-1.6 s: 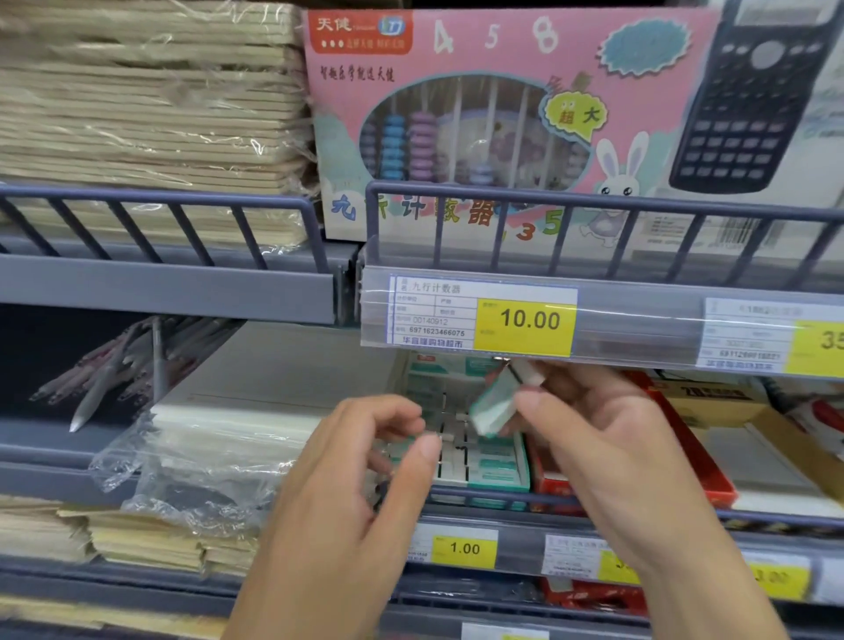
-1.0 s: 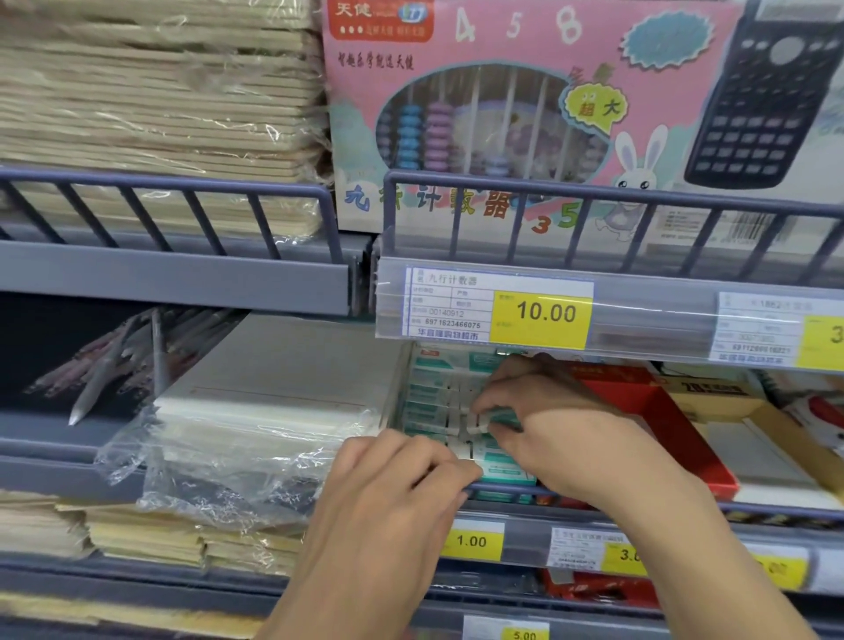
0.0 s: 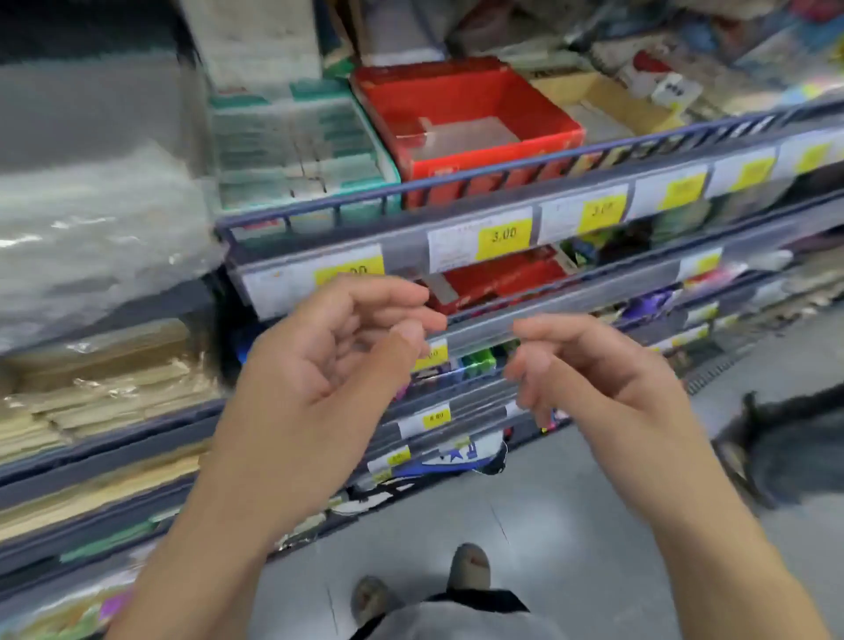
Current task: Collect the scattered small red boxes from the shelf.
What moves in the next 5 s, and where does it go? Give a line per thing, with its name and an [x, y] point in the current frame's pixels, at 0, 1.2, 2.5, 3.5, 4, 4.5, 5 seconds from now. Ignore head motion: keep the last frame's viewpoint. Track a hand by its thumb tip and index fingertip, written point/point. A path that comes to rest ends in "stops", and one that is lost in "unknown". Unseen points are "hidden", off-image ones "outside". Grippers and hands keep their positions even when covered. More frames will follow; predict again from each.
left hand: [411, 323]/[428, 291] [619, 538]/[624, 535] outside outside outside outside outside
right hand: [530, 357]/[516, 335] [832, 616]/[822, 602] outside outside outside outside outside

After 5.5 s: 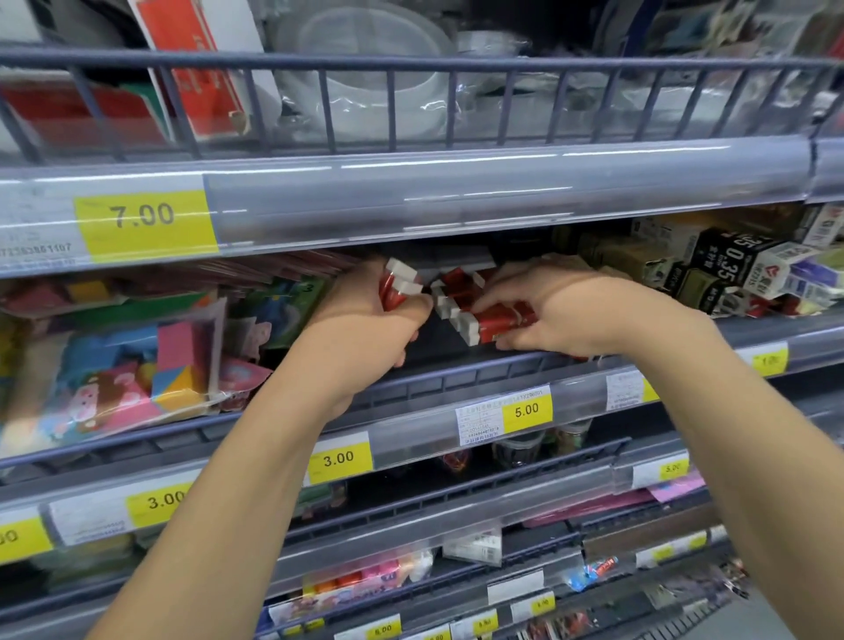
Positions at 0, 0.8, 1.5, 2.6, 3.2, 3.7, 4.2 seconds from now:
bunch of small red boxes: [400, 285] [398, 282] [422, 282] [373, 307] [381, 297] stops
left hand: [421, 292]/[416, 292] [440, 290]/[418, 295] [457, 297]/[443, 284] [407, 310]/[397, 284] [418, 308]/[412, 273] [421, 314]/[411, 289] [418, 319]/[408, 290]
right hand: [495, 345]/[468, 312] [481, 351]/[466, 316] [418, 327]/[426, 278] [467, 333]/[454, 306] [407, 289]/[411, 264] [420, 307]/[406, 299] [495, 293]/[470, 276]

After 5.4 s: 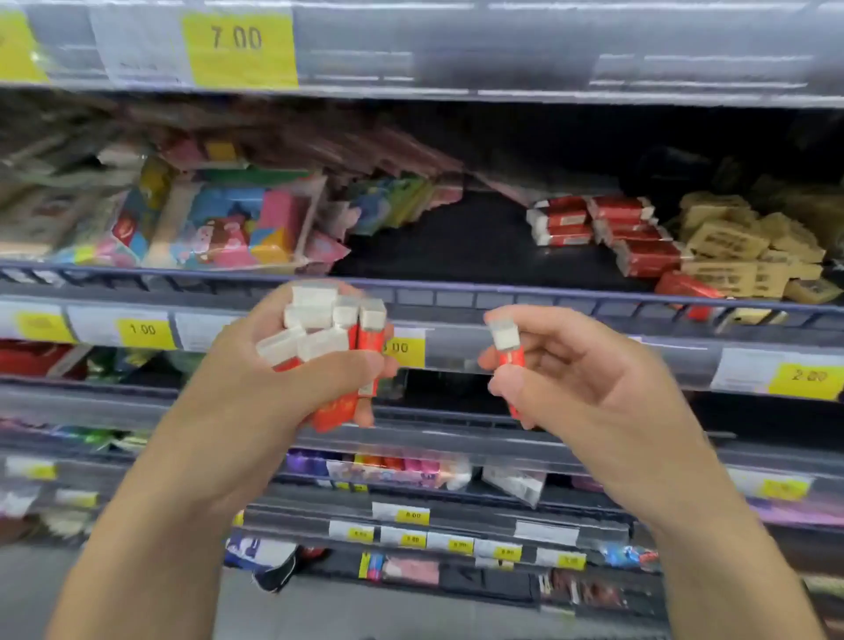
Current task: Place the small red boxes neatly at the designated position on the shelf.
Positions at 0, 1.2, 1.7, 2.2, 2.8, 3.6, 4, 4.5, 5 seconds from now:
bunch of small red boxes: [330, 348] outside outside outside outside outside outside outside outside
small red box with white end: [509, 362] outside outside outside outside outside outside outside outside
left hand: [374, 364]/[363, 307] outside outside outside outside outside outside outside outside
right hand: [502, 380]/[490, 333] outside outside outside outside outside outside outside outside

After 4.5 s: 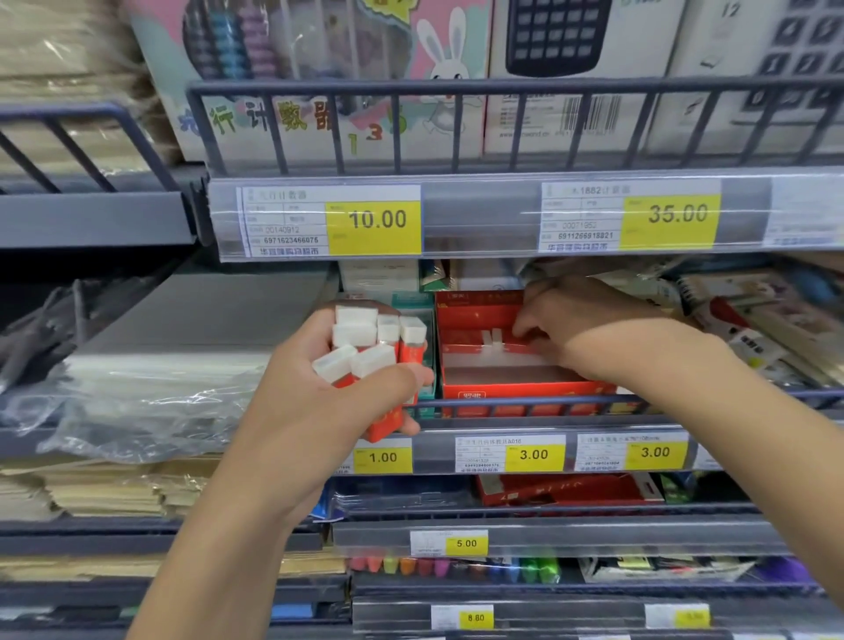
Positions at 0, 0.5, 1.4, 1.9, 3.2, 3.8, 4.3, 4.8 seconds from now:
bunch of small red boxes: [374, 359] [391, 359] [357, 357] [356, 356] [382, 367] [367, 366] [352, 363] [369, 362]
small red box with white end: hidden hidden [501, 307] [471, 359] hidden [465, 355] stops
small red box with white end: hidden hidden hidden hidden [446, 336] [534, 341] [519, 353] [520, 352]
left hand: [421, 377]/[402, 330] [440, 373]/[418, 327] [412, 368]/[393, 336] [409, 372]/[390, 341] [449, 383]/[430, 347] [430, 386]/[410, 348] [412, 379]/[387, 357] [433, 376]/[401, 360]
right hand: [537, 334]/[512, 335] [505, 325]/[496, 311] [511, 314]/[497, 296] [485, 358]/[485, 343] [463, 327]/[451, 311] [531, 361]/[505, 331] [515, 363]/[499, 345] [521, 360]/[502, 331]

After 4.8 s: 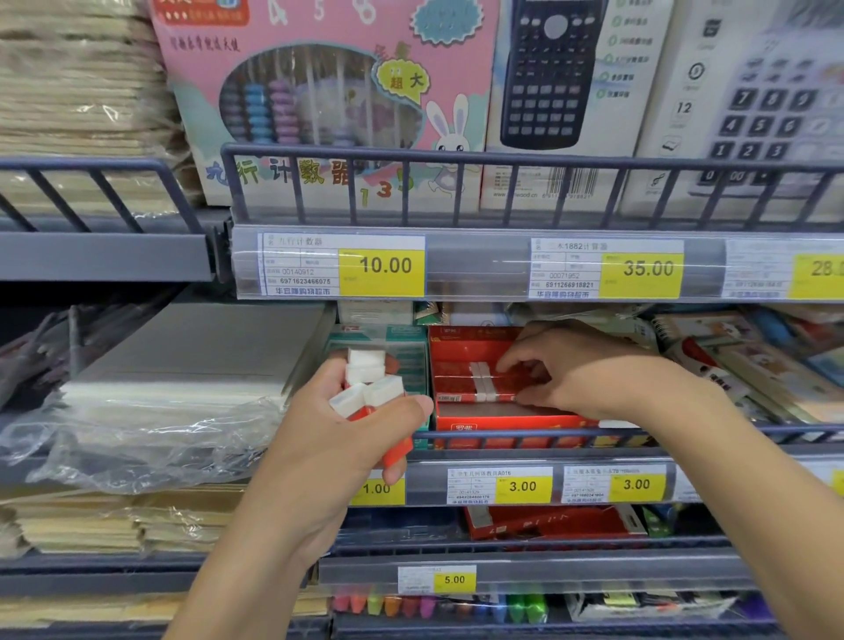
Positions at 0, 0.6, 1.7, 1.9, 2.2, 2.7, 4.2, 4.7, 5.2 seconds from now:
bunch of small red boxes: [369, 395] [392, 403] [357, 393] [361, 392] [365, 393] [380, 397] [363, 392] [387, 401] [402, 403]
small red box with white end: hidden [418, 407] [465, 399] [462, 400] [460, 405] [458, 408] [464, 397] stops
left hand: [430, 409]/[399, 393] [472, 438]/[429, 395] [411, 400]/[399, 396] [404, 393]/[403, 388] [415, 402]/[409, 385] [416, 403]/[425, 386] [434, 386]/[397, 390] [447, 413]/[428, 381] [485, 420]/[443, 370]
right hand: [510, 394]/[492, 365] [430, 399]/[413, 375] [472, 410]/[469, 392] [467, 409]/[465, 390] [470, 410]/[473, 394] [469, 415]/[459, 398] [517, 404]/[493, 385] [509, 412]/[493, 393] [458, 382]/[445, 371]

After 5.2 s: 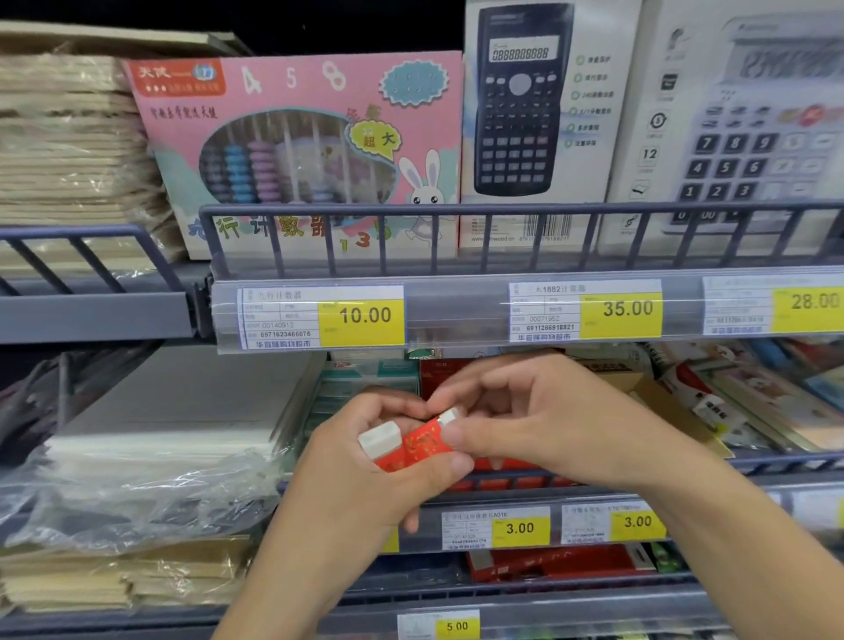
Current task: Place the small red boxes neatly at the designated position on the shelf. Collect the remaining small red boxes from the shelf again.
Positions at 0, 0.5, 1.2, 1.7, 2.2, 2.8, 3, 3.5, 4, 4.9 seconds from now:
small red box with white end: [430, 437] [467, 442] [453, 453] [462, 453] [471, 454] [471, 454] [471, 454] [471, 454] [471, 454] hidden
small red box with white end: hidden [331, 434] [339, 437] [380, 448] [507, 378] [519, 447] [516, 449] [515, 453] [494, 462] hidden
left hand: [471, 468]/[430, 413] [394, 416]/[378, 405] [402, 417]/[392, 403] [438, 450]/[401, 420] [450, 436]/[440, 408] [478, 469]/[475, 460] [478, 472]/[474, 464] [472, 474]/[472, 468] [379, 521]/[387, 478] outside
right hand: [443, 428]/[431, 416] [474, 428]/[478, 433] [455, 455]/[462, 439] [426, 420]/[414, 407] [501, 361]/[489, 380] [505, 442]/[514, 434] [504, 445]/[516, 434] [497, 446]/[503, 438] [527, 508]/[519, 487] outside

